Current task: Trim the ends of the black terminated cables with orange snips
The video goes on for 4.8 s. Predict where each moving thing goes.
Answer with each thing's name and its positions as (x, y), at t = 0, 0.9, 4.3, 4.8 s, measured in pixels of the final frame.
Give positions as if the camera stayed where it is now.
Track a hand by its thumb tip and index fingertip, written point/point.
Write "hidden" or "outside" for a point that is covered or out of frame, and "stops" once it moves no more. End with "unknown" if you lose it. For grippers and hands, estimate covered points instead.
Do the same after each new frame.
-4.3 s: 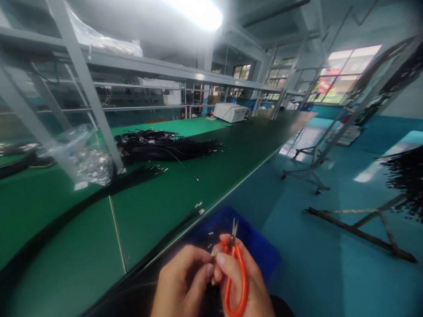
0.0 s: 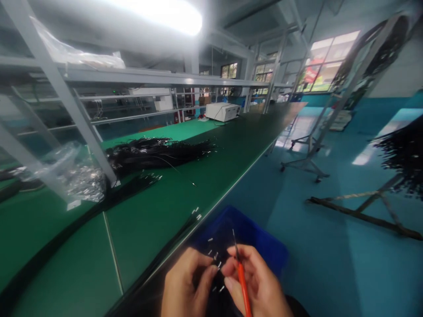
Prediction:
orange-handled snips: (241, 273) (238, 269) hidden (264, 252)
black terminated cable: (215, 264) (215, 267) (211, 276) hidden
left hand: (212, 265)/(215, 272) (214, 269)/(212, 279) (210, 283)/(207, 288) (237, 303)/(241, 306)
right hand: (224, 270)/(231, 250) (220, 261)/(227, 246) unknown

